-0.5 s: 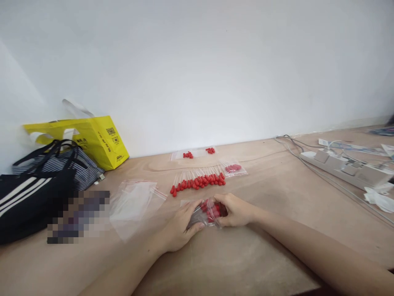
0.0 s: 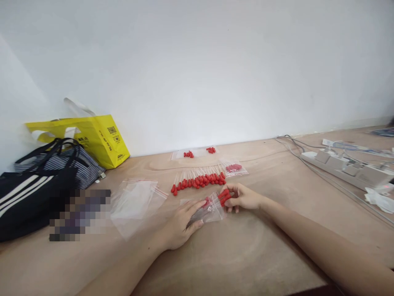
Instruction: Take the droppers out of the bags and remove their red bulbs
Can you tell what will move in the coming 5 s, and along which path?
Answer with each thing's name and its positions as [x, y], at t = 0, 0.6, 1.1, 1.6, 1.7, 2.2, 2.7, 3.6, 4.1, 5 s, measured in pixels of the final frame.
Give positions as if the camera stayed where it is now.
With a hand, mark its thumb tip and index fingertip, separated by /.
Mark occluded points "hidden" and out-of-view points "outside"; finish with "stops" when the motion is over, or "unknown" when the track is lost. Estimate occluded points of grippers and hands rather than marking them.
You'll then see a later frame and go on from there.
bunch of red-bulb droppers: [219, 201] [237, 171] [197, 169] [194, 175] hidden hidden hidden hidden hidden hidden
small bunch of red-bulb droppers: [201, 206] [201, 206] [201, 206] [201, 206] [201, 206] [200, 206] [200, 207] [214, 211] [226, 209] [206, 192]
left hand: [202, 221]/[207, 202] [201, 222]/[205, 202] [178, 180]/[180, 176] [182, 174]/[186, 173] [182, 174]/[186, 173] [201, 221]/[204, 201] [202, 221]/[204, 200] unknown
right hand: [224, 209]/[221, 200] [241, 168]/[242, 167] [196, 170]/[195, 167] [193, 169]/[194, 172] [201, 169]/[202, 171] [213, 206]/[211, 203] [210, 209]/[210, 205] [219, 216]/[221, 208] [231, 215]/[230, 207] [211, 200]/[215, 199]

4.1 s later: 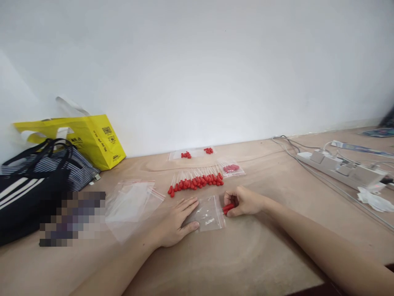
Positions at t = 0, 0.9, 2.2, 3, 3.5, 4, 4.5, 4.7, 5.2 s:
clear zip bag: [203, 215] [200, 216] [200, 216] [200, 216] [200, 216] [202, 215] [141, 203] [141, 201] [147, 194]
small bunch of red-bulb droppers: [223, 210] [203, 194] [170, 187] [171, 189] [172, 188] [173, 187] hidden hidden hidden
left hand: [199, 225]/[201, 202] [206, 190]/[208, 193] [181, 178]/[174, 179] [177, 181]/[171, 182] [192, 194]/[190, 195] [203, 207]/[198, 207] [145, 194]/[139, 185] [154, 202]/[148, 192] [152, 191]/[151, 188]
right hand: [228, 217]/[227, 208] [208, 202]/[212, 200] [223, 187]/[222, 184] [223, 189]/[220, 186] [225, 190]/[223, 192] [237, 175]/[234, 169] [236, 175]/[234, 175] [237, 175]/[233, 175] [232, 166]/[239, 169]

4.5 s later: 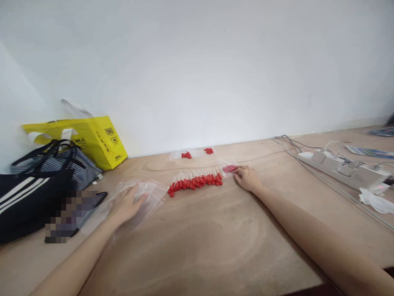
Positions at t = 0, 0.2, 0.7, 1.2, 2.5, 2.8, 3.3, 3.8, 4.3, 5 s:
clear zip bag: [142, 202] [142, 200] [147, 193] [143, 193] stops
clear zip bag: [228, 169] [228, 169] [228, 169] [237, 163] [192, 226] [192, 226] [189, 225] [190, 226] [189, 227] [200, 214]
bunch of red-bulb droppers: [228, 169] [228, 169] [228, 169] [238, 164] [198, 222] [197, 222] [195, 220] [196, 220] [197, 222] [202, 213]
left hand: [146, 193]/[140, 185] [154, 201]/[149, 191] [153, 191]/[152, 188] [167, 198]/[168, 195] [205, 202]/[211, 204] [206, 204]/[208, 208] [201, 203]/[204, 207] [202, 202]/[206, 204] [201, 204]/[206, 213] [199, 229]/[202, 199]
right hand: [236, 175]/[234, 175] [237, 175]/[233, 175] [232, 166]/[239, 169] [249, 160]/[250, 166] [210, 215]/[211, 195] [210, 210]/[209, 197] [212, 207]/[208, 210] [211, 204]/[211, 209] [211, 205]/[212, 213] [217, 203]/[210, 207]

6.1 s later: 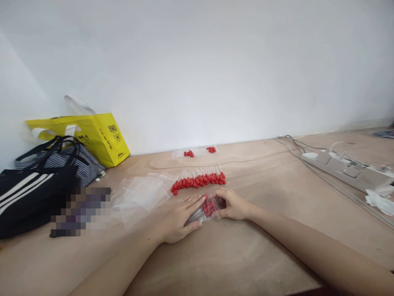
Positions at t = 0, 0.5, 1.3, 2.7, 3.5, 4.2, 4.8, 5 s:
clear zip bag: [202, 212] [206, 211] [206, 211] [204, 212] [205, 212] [201, 212] [165, 187] [151, 187]
bunch of red-bulb droppers: [207, 210] [218, 203] [236, 168] [227, 174] [227, 174] [227, 174] hidden hidden
small bunch of red-bulb droppers: [201, 204] [201, 204] [201, 204] [200, 207] [218, 208] [235, 167] [228, 172] [228, 173]
left hand: [202, 225]/[205, 199] [202, 226]/[207, 201] [201, 226]/[206, 201] [201, 225]/[203, 200] [202, 225]/[202, 200] [193, 208]/[191, 200] [160, 183]/[159, 187] [143, 184]/[140, 183]
right hand: [212, 218]/[213, 206] [221, 211]/[221, 203] [235, 171]/[238, 169] [209, 211]/[207, 203] [222, 214]/[222, 208] [235, 171]/[235, 170] [228, 172]/[225, 174] [227, 173]/[224, 173]

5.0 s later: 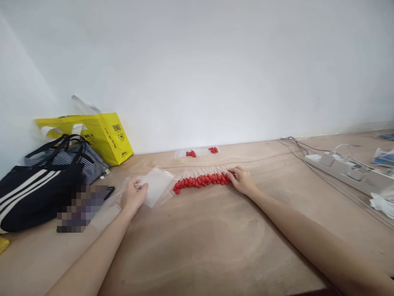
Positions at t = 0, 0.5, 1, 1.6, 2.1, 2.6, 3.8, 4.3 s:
clear zip bag: [154, 186] [152, 190] [145, 189] stops
left hand: [146, 182]/[143, 181] [168, 189]/[166, 181] [178, 189]/[177, 179] [201, 183]/[195, 173] [201, 190]/[197, 174] [201, 216]/[206, 201] [199, 201]/[202, 196] [199, 200]/[202, 194]
right hand: [229, 173]/[226, 173] [228, 178]/[224, 173] [221, 186]/[219, 174] [205, 184]/[212, 168] [207, 187]/[212, 170] [215, 190]/[216, 184] [207, 199]/[203, 195] [205, 197]/[204, 197]

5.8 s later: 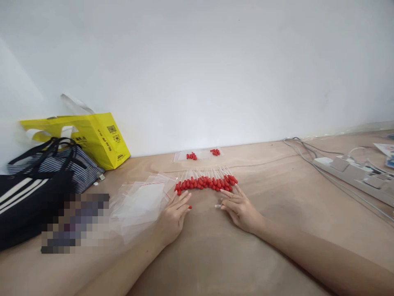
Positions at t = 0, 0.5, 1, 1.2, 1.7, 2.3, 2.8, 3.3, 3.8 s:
red rubber bulb: [190, 207] [160, 191] [165, 197] stops
clear glass dropper tube: [219, 206] [212, 201] [215, 195] [212, 197] [215, 201] [215, 201] hidden hidden hidden
glass dropper with red bulb: hidden hidden hidden hidden hidden [198, 196] [198, 208] [207, 205] [210, 207]
left hand: [192, 209]/[196, 211] [161, 192]/[161, 191] [192, 204]/[191, 201] [194, 200]/[194, 196] [203, 183]/[204, 182] [194, 207]/[196, 203] [190, 215]/[193, 215] [206, 208]/[210, 199] [204, 207]/[209, 205]
right hand: [221, 207]/[219, 211] [220, 205]/[210, 201] [218, 199]/[213, 201] [213, 205]/[210, 205] [222, 201]/[221, 204] [219, 205]/[211, 192] [216, 207]/[209, 195] [217, 203]/[211, 202] [218, 204]/[214, 207]

